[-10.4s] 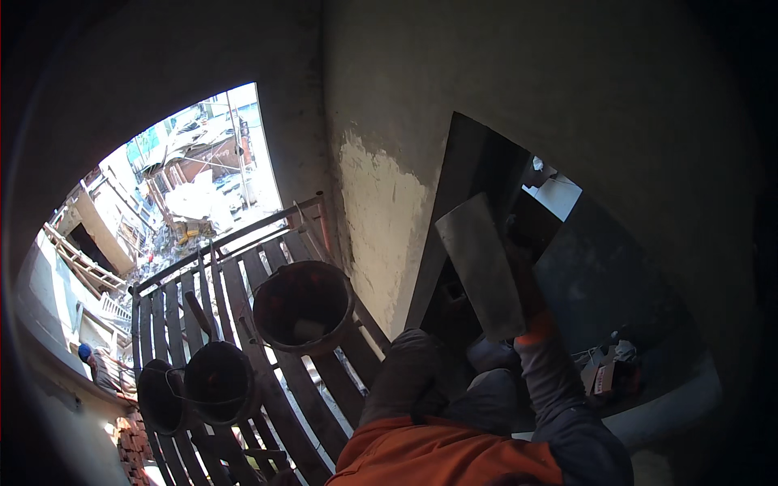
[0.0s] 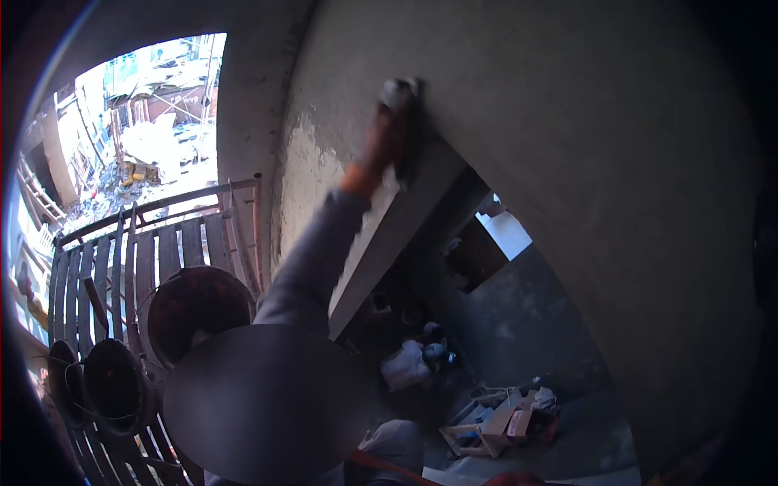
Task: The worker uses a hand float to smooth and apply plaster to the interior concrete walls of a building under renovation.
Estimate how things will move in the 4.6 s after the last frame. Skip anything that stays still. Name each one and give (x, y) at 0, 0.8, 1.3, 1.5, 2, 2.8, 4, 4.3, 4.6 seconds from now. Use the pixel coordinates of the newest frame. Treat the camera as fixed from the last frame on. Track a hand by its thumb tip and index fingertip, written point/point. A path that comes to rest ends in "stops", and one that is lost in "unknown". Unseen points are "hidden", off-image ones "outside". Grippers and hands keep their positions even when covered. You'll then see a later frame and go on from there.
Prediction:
rectangular plastering hand float: (406, 128) (563, 375) (234, 348) (181, 337) (222, 353) (267, 381) (263, 375) stops
left hand: (402, 117)/(409, 96) (559, 365)/(569, 282) (221, 334)/(194, 285) (165, 323)/(153, 289) (203, 340)/(194, 309) (252, 369)/(244, 337) (247, 362)/(241, 329) stops

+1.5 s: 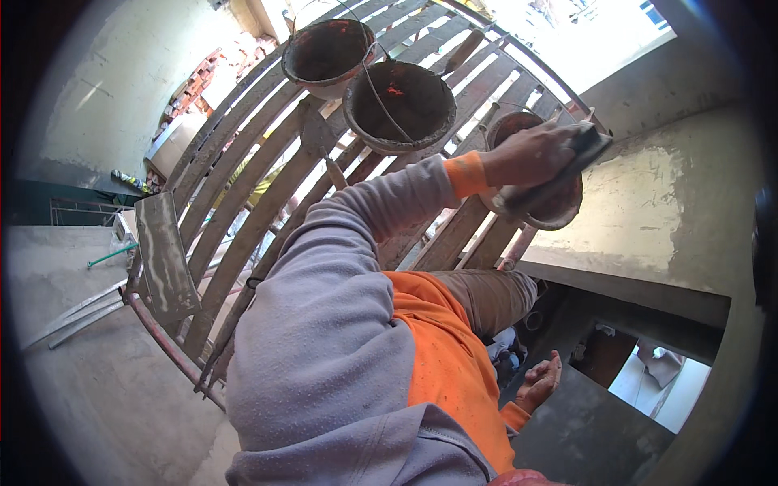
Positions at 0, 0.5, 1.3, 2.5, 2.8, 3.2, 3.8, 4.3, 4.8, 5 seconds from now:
rectangular plastering hand float: (562, 174) (569, 219) (570, 268) (574, 263) (578, 260) (579, 265) (579, 263) stops
left hand: (569, 155)/(579, 128) (578, 200)/(585, 176) (583, 255)/(591, 232) (589, 249)/(597, 227) (591, 247)/(599, 225) (593, 251)/(601, 228) (594, 249)/(602, 226) (594, 246)/(601, 224) stops
right hand: (558, 359)/(556, 351) (559, 367)/(553, 359) (551, 392)/(546, 384) (561, 394)/(556, 386) (565, 393)/(559, 385) stops

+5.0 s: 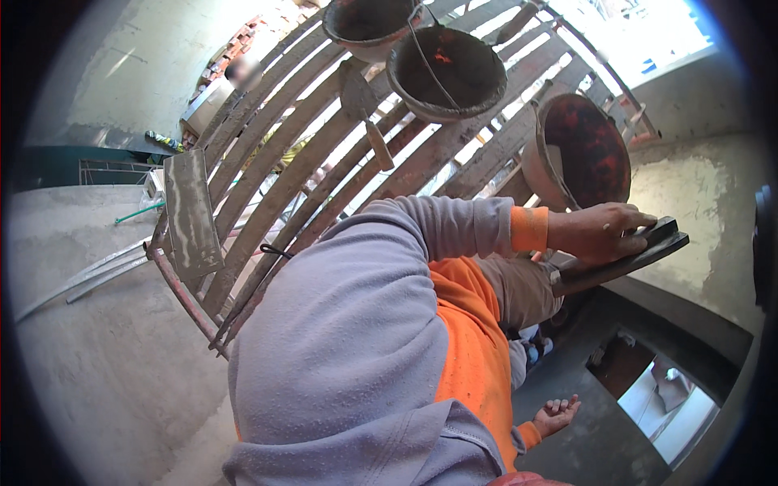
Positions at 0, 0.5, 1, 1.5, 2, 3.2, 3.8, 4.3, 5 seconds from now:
rectangular plastering hand float: (625, 260) (629, 252) (625, 270) (624, 279) (623, 271) (626, 270) (632, 278) (626, 292) (501, 58)
left hand: (642, 245)/(652, 224) (647, 235)/(659, 213) (642, 255)/(653, 234) (643, 264)/(654, 244) (642, 255)/(651, 235) (644, 256)/(653, 235) (651, 264)/(662, 244) (644, 277)/(658, 258) (523, 33)/(537, 19)
right hand: (581, 402)/(577, 395) (590, 395)/(586, 386) (579, 411)/(576, 402) (572, 420)/(569, 410) (577, 414)/(573, 404) (580, 414)/(576, 403) (579, 412)/(575, 402) (565, 421)/(562, 413) (565, 421)/(562, 410)

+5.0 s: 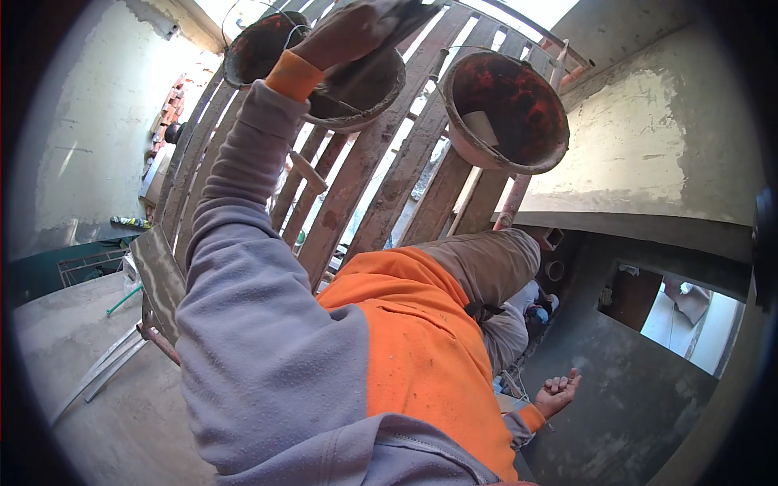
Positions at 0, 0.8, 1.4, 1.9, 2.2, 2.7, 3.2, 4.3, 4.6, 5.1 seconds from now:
rectangular plastering hand float: (379, 51) (520, 114) (492, 122) (510, 96) (381, 57) (343, 98) (334, 92) (707, 304) (726, 326) (723, 342)
left hand: (391, 17)/outside (521, 102)/(525, 99) (496, 128)/(502, 130) (509, 81)/(527, 82) (393, 40)/(415, 30) (347, 90)/(347, 87) (349, 83)/(350, 81) (705, 298)/(714, 274) (726, 322)/(736, 274) (726, 336)/(739, 292)
right hand: (582, 378)/(575, 369) (577, 384)/(571, 376) (551, 407)/(547, 401) (557, 401)/(553, 394) (573, 394)/(569, 387) (586, 384)/(581, 376) (585, 387)/(580, 379) unknown

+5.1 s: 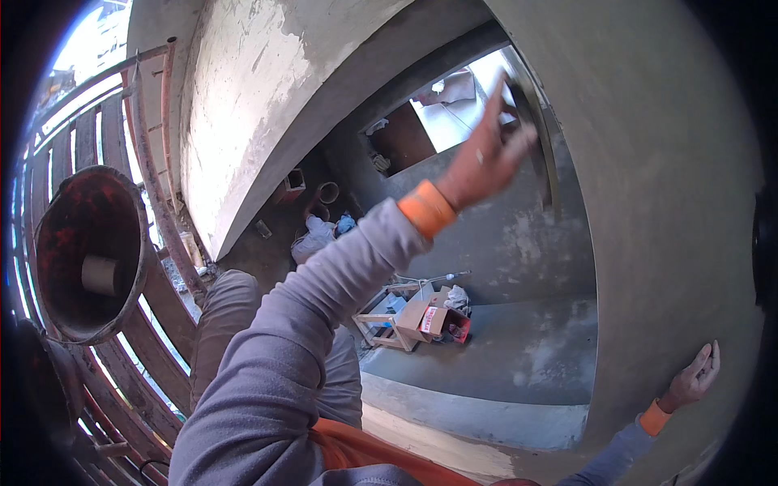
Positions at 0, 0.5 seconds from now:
rectangular plastering hand float: (535, 136) (520, 88)
left hand: (531, 127)/(502, 64) (516, 81)/(481, 28)

